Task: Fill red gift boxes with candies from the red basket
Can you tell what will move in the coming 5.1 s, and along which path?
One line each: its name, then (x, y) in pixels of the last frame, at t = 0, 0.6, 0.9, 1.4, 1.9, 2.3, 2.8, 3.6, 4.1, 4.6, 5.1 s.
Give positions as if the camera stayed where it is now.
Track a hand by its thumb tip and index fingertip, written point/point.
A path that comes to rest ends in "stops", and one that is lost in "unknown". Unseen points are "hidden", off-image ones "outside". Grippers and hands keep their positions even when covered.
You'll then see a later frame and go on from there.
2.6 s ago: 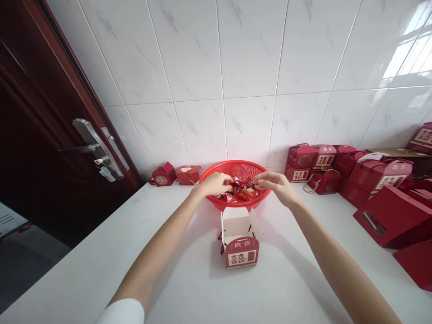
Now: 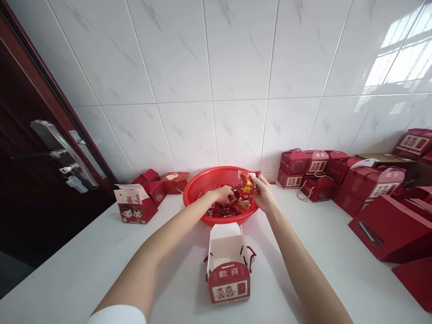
small red gift box with cord handles: (228, 267) (228, 267) (228, 267) (227, 272) (234, 274) (236, 276) (236, 276) (237, 276) (248, 271) (246, 263) (245, 261)
bunch of red and gold wrapped candies: (247, 184) (243, 190) (246, 208) (239, 235) (244, 250) (223, 242) (231, 257) (237, 273) (237, 273) hidden hidden
left hand: (237, 198)/(234, 199) (221, 190)/(225, 188) (218, 215)/(221, 207) (207, 249)/(216, 249) (219, 271)/(220, 263) (232, 286)/(232, 252) (230, 289)/(218, 262) (235, 287)/(224, 258) (229, 276)/(234, 250) (248, 257)/(244, 252) (247, 261)/(237, 224)
right hand: (250, 175)/(249, 175) (246, 181)/(241, 178) (246, 199)/(240, 191) (231, 230)/(227, 222) (231, 246)/(234, 245) (219, 233)/(224, 227) (234, 237)/(234, 236) (255, 258)/(261, 253) (265, 248)/(270, 251) (254, 253)/(250, 257) (251, 261)/(249, 267)

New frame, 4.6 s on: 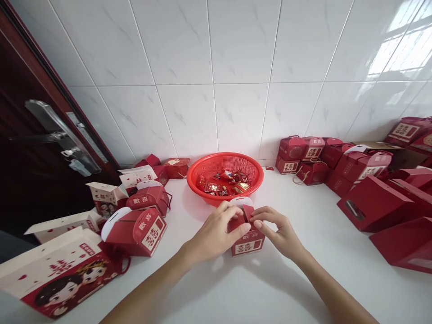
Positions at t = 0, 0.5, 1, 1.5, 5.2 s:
small red gift box with cord handles: (246, 231) (245, 230) (246, 229) (246, 228) (321, 156)
left hand: (249, 224)/(245, 222) (248, 228)/(238, 201) (240, 222)/(241, 219) (243, 223)/(240, 219) (138, 217)/(140, 220)
right hand: (254, 221)/(249, 226) (251, 228)/(249, 234) (260, 221)/(255, 219) (264, 202)/(266, 206) (279, 182)/(277, 186)

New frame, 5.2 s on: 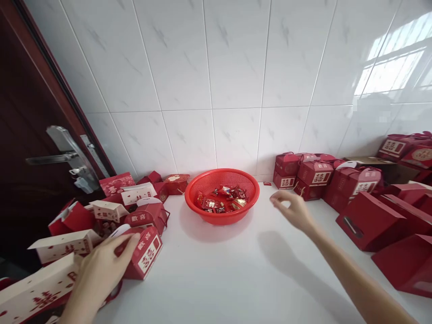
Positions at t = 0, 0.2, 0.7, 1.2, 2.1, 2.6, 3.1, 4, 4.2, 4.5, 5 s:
taller red gift box with cord handles: (138, 250) (144, 251) (223, 293) (243, 254) (234, 252) (230, 252) (219, 252) (221, 262) stops
left hand: (136, 236)/(137, 239) (157, 241)/(157, 241) (212, 248)/(218, 254) (243, 266)/(248, 276) (235, 277)/(236, 246) (231, 276)/(225, 251) (227, 245)/(227, 236) (217, 217)/(216, 218) (219, 219)/(210, 231) (221, 221)/(215, 232) (224, 231)/(223, 236)
right hand: (273, 199)/(272, 203) (255, 226)/(253, 232) (253, 229)/(250, 235) (244, 257)/(244, 246) (252, 265)/(251, 236) (261, 251)/(249, 231) (253, 233)/(247, 228) (251, 235)/(250, 240) (251, 232)/(249, 239) (254, 222)/(252, 228) (246, 209)/(244, 212)

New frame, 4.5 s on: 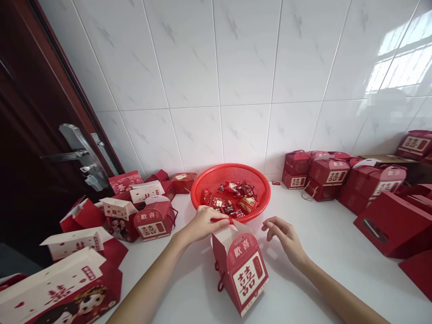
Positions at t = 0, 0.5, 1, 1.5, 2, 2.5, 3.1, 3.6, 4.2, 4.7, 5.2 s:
taller red gift box with cord handles: (240, 268) (240, 268) (240, 268) (241, 264) (235, 232) (238, 243) (239, 255) stops
red plastic basket: (230, 193) (233, 187) (234, 182) (232, 185) (229, 179) (227, 191) (228, 192) (230, 192) (231, 193) (235, 187) (235, 187)
left hand: (231, 220)/(225, 231) (235, 230)/(233, 236) (227, 213)/(229, 218) (237, 242)/(234, 242) (238, 240)/(238, 245) (243, 253)/(245, 260) (232, 199)/(236, 204) (225, 219)/(229, 207) (237, 222)/(231, 214) (242, 218)/(237, 212) (242, 214)/(235, 211)
right hand: (267, 221)/(264, 228) (258, 207)/(254, 211) (256, 196)/(253, 204) (249, 202)/(247, 207) (249, 197)/(245, 203) (249, 197)/(248, 215) (241, 184)/(245, 190) (241, 219)/(233, 203) (240, 197)/(242, 196) (243, 185)/(249, 191) (244, 183)/(251, 194)

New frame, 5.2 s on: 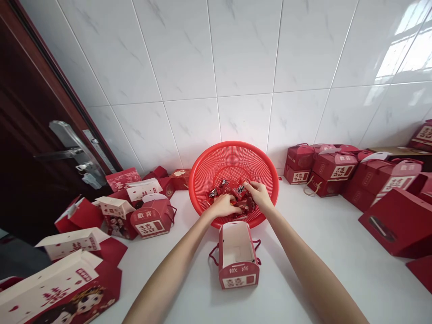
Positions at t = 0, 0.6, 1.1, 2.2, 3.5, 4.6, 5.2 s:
left hand: (241, 212)/(234, 209) (232, 185)/(232, 193) (231, 190)/(237, 192) (237, 190)/(236, 197) (243, 208)/(242, 204) (232, 187)/(229, 188) (233, 187)/(233, 191)
right hand: (242, 181)/(249, 192) (241, 182)/(242, 188) (245, 184)/(246, 184) (249, 183)/(249, 185) (247, 186)/(250, 190) (237, 195)/(239, 195) (235, 196)/(235, 195)

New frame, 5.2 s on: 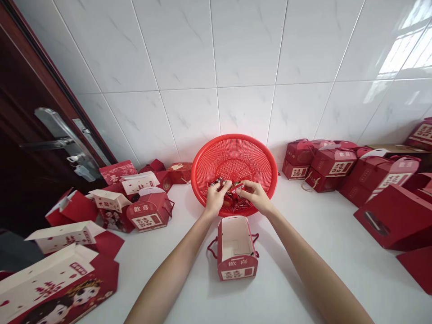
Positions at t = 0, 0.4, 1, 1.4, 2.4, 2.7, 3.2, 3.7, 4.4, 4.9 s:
handful of assorted red wrapped candies: (235, 189) (237, 191) (244, 186) (243, 189) (247, 192) (248, 192) (248, 189) (248, 188) (249, 183) (250, 184)
left hand: (233, 181)/(232, 186) (233, 179)/(235, 184) (232, 205)/(234, 197) (237, 205)/(235, 199) (239, 214)/(237, 214) (237, 213)/(238, 215) (227, 180)/(234, 186) (228, 181)/(230, 179) (242, 193)/(245, 192) (232, 192)/(241, 188)
right hand: (235, 190)/(234, 189) (238, 187)/(238, 188) (248, 178)/(250, 184) (246, 178)/(248, 182) (249, 179)/(252, 184) (250, 178)/(252, 183) (252, 175)/(258, 184) (251, 175)/(253, 182) (254, 171)/(256, 176) (254, 171)/(256, 177)

